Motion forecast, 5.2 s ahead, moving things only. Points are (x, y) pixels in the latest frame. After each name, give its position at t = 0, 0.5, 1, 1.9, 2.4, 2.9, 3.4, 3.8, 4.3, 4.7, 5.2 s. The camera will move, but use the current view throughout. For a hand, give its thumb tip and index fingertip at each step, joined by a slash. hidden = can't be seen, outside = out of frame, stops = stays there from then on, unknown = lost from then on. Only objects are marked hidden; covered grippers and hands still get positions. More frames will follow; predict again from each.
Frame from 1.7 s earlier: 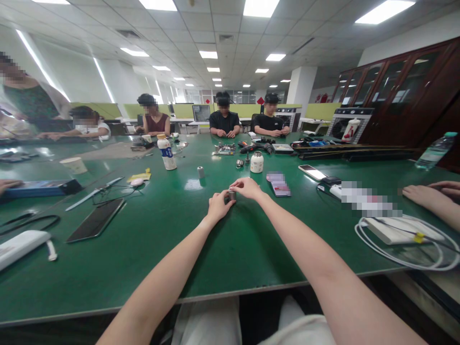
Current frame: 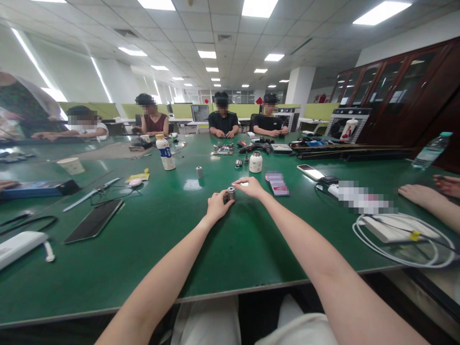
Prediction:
small metal screw: (233, 185) (230, 187) (232, 187) (239, 193) (235, 187) (229, 188) (230, 186) (239, 195) (236, 189) (230, 187) (229, 187)
right hand: (233, 186)/(232, 186) (230, 188)/(229, 188) (236, 187)/(231, 189) (240, 195)/(238, 191) (237, 192)/(234, 187) (230, 189)/(228, 185) (229, 185)/(230, 186) (239, 196)/(240, 195) (238, 193)/(235, 188) (231, 188)/(227, 184) (229, 187)/(229, 184)

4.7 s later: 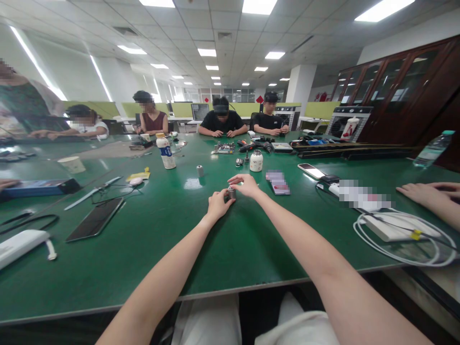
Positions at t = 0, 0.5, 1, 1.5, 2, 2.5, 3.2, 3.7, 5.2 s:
small metal screw: (231, 186) (230, 185) (239, 192) (240, 194) (231, 185) (232, 182) (241, 197) (239, 187) (239, 197)
right hand: (231, 187)/(227, 183) (229, 185)/(230, 183) (238, 193)/(239, 192) (240, 196)/(240, 194) (231, 186)/(230, 185) (232, 182)/(233, 184) (241, 197)/(241, 195) (238, 188)/(239, 188) (240, 198)/(240, 196)

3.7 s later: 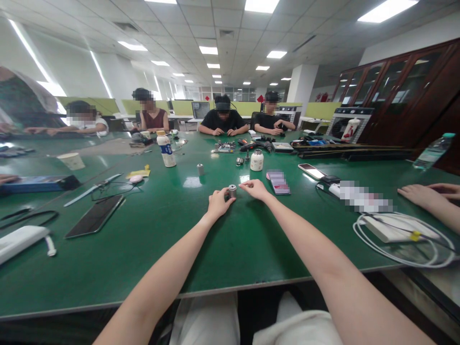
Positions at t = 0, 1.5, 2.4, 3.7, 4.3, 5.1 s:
small metal screw: (239, 186) (240, 196) (231, 184) (238, 197) (230, 184) (231, 181)
right hand: (239, 187)/(239, 187) (240, 197)/(240, 195) (231, 185)/(230, 184) (239, 197)/(239, 194) (231, 185)/(230, 184) (231, 182)/(231, 182)

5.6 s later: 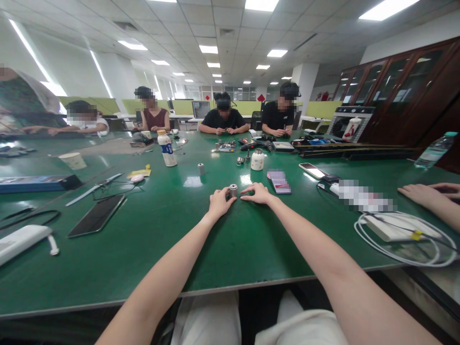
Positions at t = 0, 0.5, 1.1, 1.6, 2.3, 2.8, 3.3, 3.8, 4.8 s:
small metal screw: (241, 197) (237, 181) (235, 178) (235, 180) (240, 184) (232, 184) (232, 185) (242, 196) (232, 185)
right hand: (241, 198)/(241, 194) (236, 183)/(236, 182) (233, 178)/(236, 186) (235, 182)/(235, 182) (239, 186)/(239, 184) (231, 185)/(231, 184) (232, 183)/(233, 184) (241, 196)/(243, 194) (231, 183)/(232, 185)

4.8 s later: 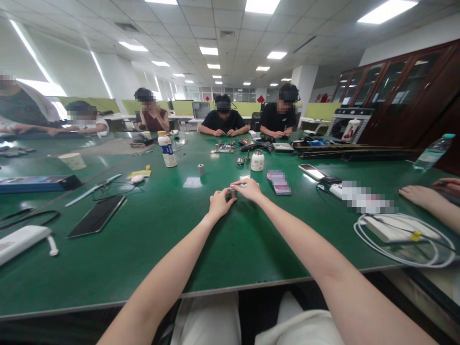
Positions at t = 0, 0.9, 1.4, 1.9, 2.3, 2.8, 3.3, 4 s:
small metal screw: (232, 186) (239, 196) (241, 188) (232, 185) (233, 184) (240, 185) (238, 196) (233, 185)
right hand: (231, 184)/(232, 186) (239, 195)/(239, 194) (240, 189)/(239, 189) (232, 187)/(230, 187) (232, 185)/(234, 184) (239, 187)/(238, 187) (240, 197)/(240, 194) (233, 186)/(232, 185)

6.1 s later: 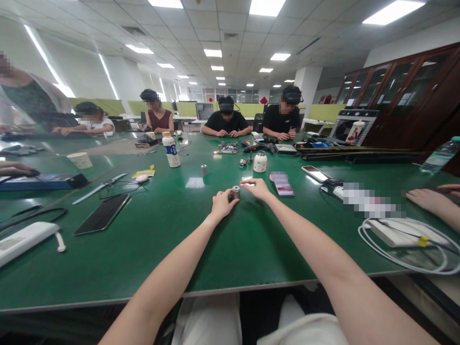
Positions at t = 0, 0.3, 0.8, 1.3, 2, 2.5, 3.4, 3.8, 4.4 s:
small metal screw: (241, 184) (234, 185) (239, 180) (242, 184) (242, 180) (235, 184) (234, 185) (242, 192) (243, 197)
right hand: (240, 186)/(238, 184) (233, 185)/(233, 186) (238, 180)/(238, 184) (241, 186)/(240, 186) (242, 182)/(241, 182) (235, 184)/(236, 186) (233, 184)/(234, 186) (242, 193)/(245, 194) (243, 199)/(244, 196)

